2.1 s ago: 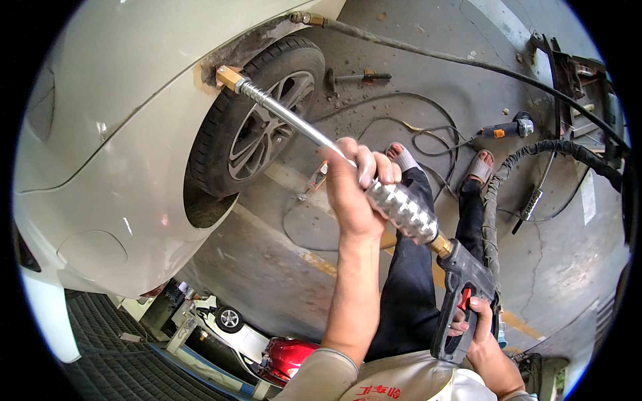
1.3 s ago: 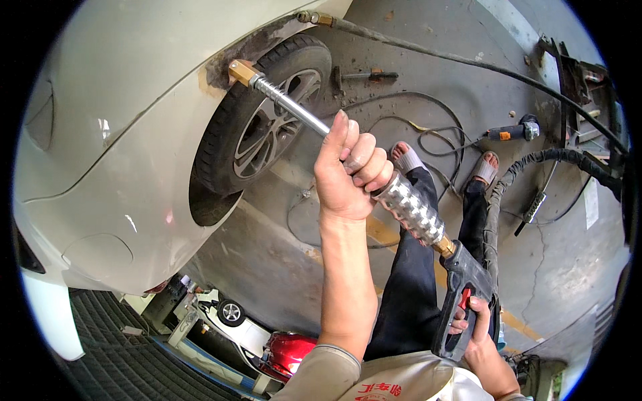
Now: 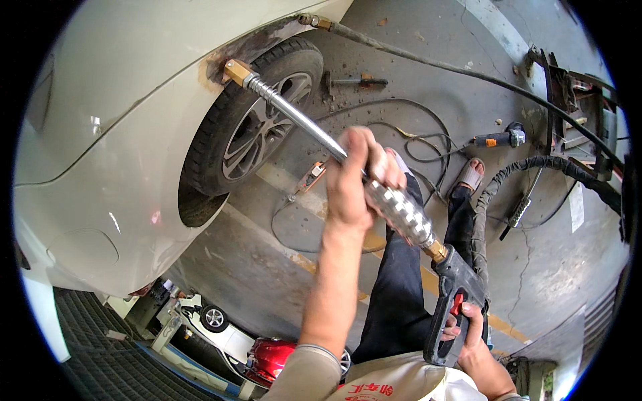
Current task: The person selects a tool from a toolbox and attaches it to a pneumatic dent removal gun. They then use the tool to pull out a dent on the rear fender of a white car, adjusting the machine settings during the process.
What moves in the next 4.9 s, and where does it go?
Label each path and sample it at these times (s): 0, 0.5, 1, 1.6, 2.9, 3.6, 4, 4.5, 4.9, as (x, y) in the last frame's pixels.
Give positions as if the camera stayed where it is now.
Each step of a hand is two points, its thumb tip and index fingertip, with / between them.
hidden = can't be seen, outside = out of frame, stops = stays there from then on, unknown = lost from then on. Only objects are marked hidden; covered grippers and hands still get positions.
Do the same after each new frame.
slide-hammer dent puller gun: (381, 194) (382, 194) (386, 194) (425, 169) (422, 119) (425, 108) (434, 115) (433, 127) (433, 116)
left hand: (334, 129)/(367, 144) (324, 118)/(362, 127) (312, 131)/(341, 146) (411, 128)/(409, 142) (428, 128)/(409, 101) (406, 124)/(393, 91) (415, 109)/(425, 108) (427, 109)/(433, 114) (411, 98)/(433, 114)
right hand: (467, 305)/(452, 307) (469, 303)/(457, 304) (471, 300)/(459, 301) (497, 254)/(487, 257) (482, 208)/(474, 219) (491, 221)/(485, 222) (498, 225)/(485, 223) stops

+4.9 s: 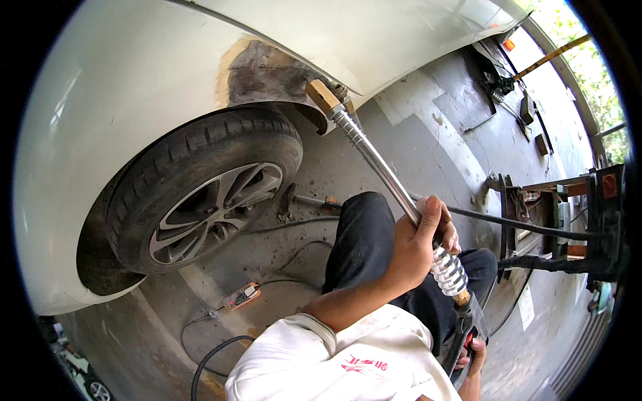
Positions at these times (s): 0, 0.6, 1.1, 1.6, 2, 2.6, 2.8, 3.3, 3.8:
left hand: (432, 201)/(445, 222) (426, 194)/(442, 217) (379, 139)/(398, 156) (437, 197)/(451, 222) (431, 194)/(445, 219) (429, 190)/(444, 213) (415, 171)/(432, 190) (437, 212)/(451, 231) (425, 195)/(442, 216)

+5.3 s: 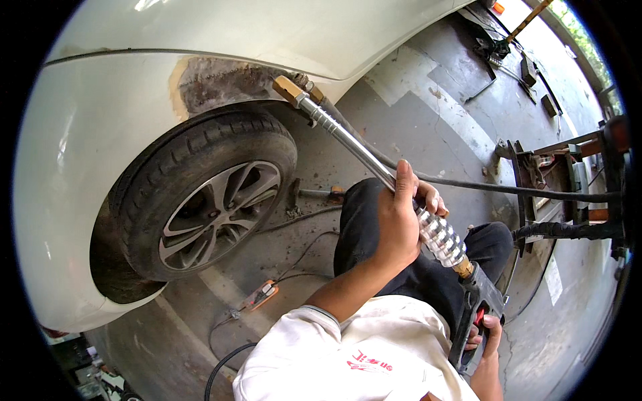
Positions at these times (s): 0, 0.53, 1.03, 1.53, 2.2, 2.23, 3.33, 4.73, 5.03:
slide-hammer dent puller gun: (414, 208) (413, 202) (412, 198) (399, 226) (391, 214) (390, 214) (385, 210) (403, 206) (404, 215)
left hand: (401, 163)/(414, 193) (399, 158)/(413, 191) (353, 119)/(379, 143) (393, 187)/(402, 216) (386, 173)/(397, 204) (386, 173)/(398, 203) (330, 156)/(364, 179) (363, 155)/(389, 164) (396, 177)/(414, 196)
right hand: (490, 318)/(474, 319) (489, 317)/(474, 321) (489, 314)/(473, 321) (471, 326)/(456, 326) (468, 324)/(451, 327) (468, 324)/(450, 328) (471, 319)/(454, 324) (485, 326)/(469, 328) (483, 325)/(464, 325)

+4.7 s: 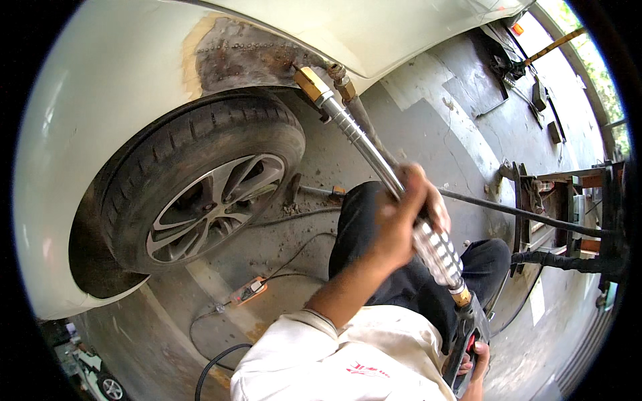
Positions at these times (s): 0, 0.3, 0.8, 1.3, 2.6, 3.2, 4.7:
slide-hammer dent puller gun: (421, 223) (420, 232) (409, 231) (378, 272) (366, 268) (376, 266) (443, 251)
left hand: (401, 170)/(424, 183) (429, 198)/(442, 219) (420, 198)/(410, 194) (365, 242)/(366, 255) (225, 117)/(264, 85) (311, 229)/(316, 234) (455, 245)/(464, 250)
right hand: (479, 344)/(464, 345) (478, 343)/(460, 342) (470, 338)/(456, 339) (459, 328)/(450, 334) (446, 314)/(436, 319) (449, 318)/(441, 324) (496, 366)/(478, 367)

